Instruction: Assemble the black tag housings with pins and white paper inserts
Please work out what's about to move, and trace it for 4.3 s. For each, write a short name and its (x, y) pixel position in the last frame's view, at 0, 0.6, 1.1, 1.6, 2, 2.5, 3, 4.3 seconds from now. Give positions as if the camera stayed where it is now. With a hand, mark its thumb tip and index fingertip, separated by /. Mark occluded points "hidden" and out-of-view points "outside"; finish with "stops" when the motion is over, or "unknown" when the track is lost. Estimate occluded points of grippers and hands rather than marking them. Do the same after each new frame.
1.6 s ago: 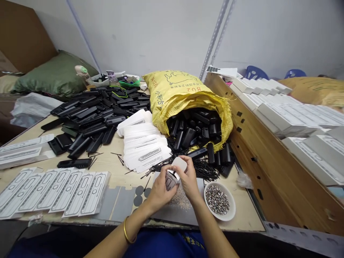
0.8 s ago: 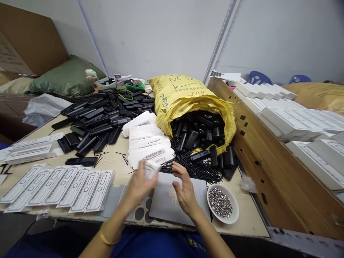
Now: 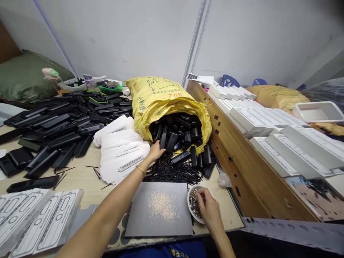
white printed carton: hidden hidden hidden hidden hidden (129, 166) (134, 171) (151, 213)
black plastic housing: (163, 140) (141, 180) (143, 184) (147, 186) (142, 181) (166, 198) (169, 186) hidden
left hand: (168, 149)/(164, 141) (142, 174)/(144, 170) (143, 177)/(147, 174) (146, 181)/(150, 178) (139, 181)/(140, 172) (155, 179)/(158, 170) (137, 169)/(140, 164) (158, 187)/(141, 170)
right hand: (197, 193)/(196, 195) (162, 186)/(160, 186) (163, 187)/(160, 188) (164, 187)/(162, 187) (169, 191)/(167, 187) (155, 168)/(152, 170) (151, 156)/(152, 157) (156, 171)/(156, 176)

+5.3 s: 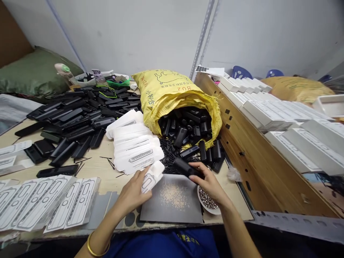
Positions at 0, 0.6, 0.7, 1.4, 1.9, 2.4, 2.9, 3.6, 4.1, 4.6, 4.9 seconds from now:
white printed carton: (150, 179) (156, 183) (149, 178) (164, 173) (157, 177) (152, 178) (46, 212) (51, 206) stops
black plastic housing: (188, 168) (159, 179) (149, 177) (163, 171) hidden hidden hidden hidden hidden hidden hidden
black plastic housing: hidden hidden hidden hidden hidden hidden hidden (185, 139) (160, 168) (175, 167) (185, 162)
left hand: (150, 191)/(152, 168) (154, 191)/(157, 172) (154, 186)/(150, 166) (168, 179)/(159, 159) (165, 178)/(154, 162) (158, 180)/(151, 169) (80, 177)/(67, 172) (175, 146)/(172, 143) (166, 176)/(165, 167) stops
right hand: (188, 177)/(184, 167) (165, 162)/(161, 165) (168, 165)/(168, 167) (173, 166)/(172, 167) (160, 173)/(158, 171) (173, 181)/(170, 168) (201, 186)/(200, 187) (202, 180)/(202, 180) (177, 179)/(175, 177) (179, 179)/(177, 182) (179, 182)/(180, 181)

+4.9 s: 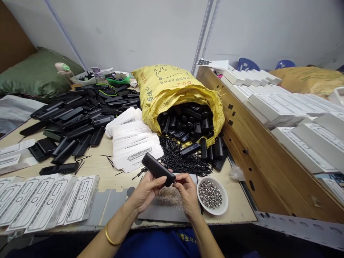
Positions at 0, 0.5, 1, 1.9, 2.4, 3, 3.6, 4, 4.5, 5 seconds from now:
white printed carton: hidden (138, 155) (140, 152) (154, 202) (147, 208) (148, 177) (144, 176) (157, 171) (146, 176) (153, 182)
black plastic housing: (159, 170) (161, 183) (155, 175) (155, 175) (155, 175) (160, 177) (127, 181) (144, 175) hidden hidden
left hand: (163, 176)/(162, 167) (173, 179)/(174, 169) (140, 156)/(135, 145) (162, 174)/(152, 161) (154, 178)/(147, 162) (154, 183)/(150, 166) (155, 182)/(149, 162) (165, 177)/(154, 156) (163, 182)/(152, 160) (170, 183)/(157, 159)
right hand: (176, 182)/(178, 180) (169, 160)/(167, 162) (156, 150)/(157, 150) (167, 162)/(167, 162) (166, 167)/(165, 168) (180, 174)/(171, 166) (174, 166)/(173, 167) (178, 157)/(182, 147) (156, 171)/(153, 171) (166, 172)/(163, 166)

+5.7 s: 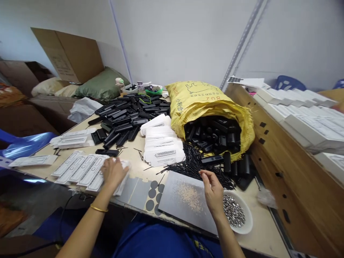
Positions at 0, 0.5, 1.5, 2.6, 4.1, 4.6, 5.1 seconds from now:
white printed carton: hidden hidden (168, 149) (168, 149) (169, 175) (182, 186) (180, 193)
black plastic housing: (212, 160) (212, 160) (184, 168) (182, 172) hidden (199, 155) (199, 155)
left hand: (128, 165)/(120, 159) (195, 156)/(197, 154) (181, 162)/(182, 159) (178, 168)/(182, 166) (177, 167)/(182, 169) (187, 170)/(182, 159) (187, 176)/(175, 160)
right hand: (204, 175)/(201, 172) (227, 195)/(223, 194) (204, 180)/(203, 180) (197, 180)/(195, 180) (184, 158)/(187, 159) (190, 160)/(189, 164) (192, 166)/(187, 168)

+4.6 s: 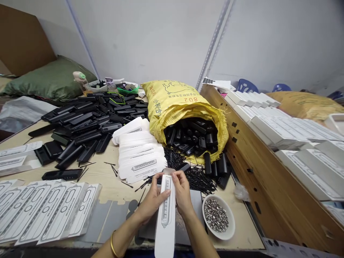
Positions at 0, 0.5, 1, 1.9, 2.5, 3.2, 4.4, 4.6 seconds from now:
white printed carton: (166, 210) (165, 220) (153, 184) (172, 181) (178, 180) (180, 187) (81, 219) (82, 219)
black plastic housing: (183, 168) (183, 168) (171, 178) (170, 181) (175, 180) hidden hidden hidden
left hand: (171, 189)/(164, 172) (172, 196)/(157, 175) (163, 195)/(155, 179) (175, 188)/(166, 168) (180, 189)/(172, 166) (178, 196)/(177, 180) (107, 188)/(101, 181) (111, 190)/(108, 179)
right hand: (173, 175)/(172, 178) (176, 183)/(171, 184) (175, 182)/(166, 174) (185, 179)/(183, 180) (195, 168)/(193, 163) (178, 175)/(178, 175) (192, 190)/(189, 189) (191, 190)/(188, 191)

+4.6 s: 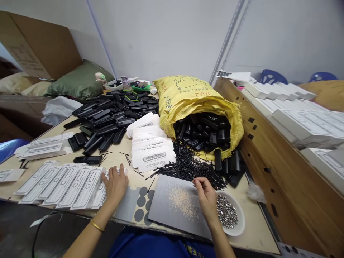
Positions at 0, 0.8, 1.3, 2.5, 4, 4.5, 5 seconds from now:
white printed carton: (102, 192) (104, 185) stops
white printed carton: hidden hidden hidden (156, 154) (155, 156) (154, 160) (166, 188)
black plastic housing: hidden hidden (182, 125) (170, 171) (172, 183) (172, 183) hidden
left hand: (125, 175)/(122, 166) (117, 158)/(115, 148) (191, 131)/(187, 126) (170, 165)/(171, 163) (152, 164)/(153, 152) (162, 155)/(169, 164) (173, 171)/(170, 159)
right hand: (198, 182)/(194, 183) (221, 194)/(218, 195) (221, 195)/(219, 194) (187, 184)/(184, 183) (167, 162)/(169, 160) (173, 147)/(176, 150) (176, 162)/(174, 167)

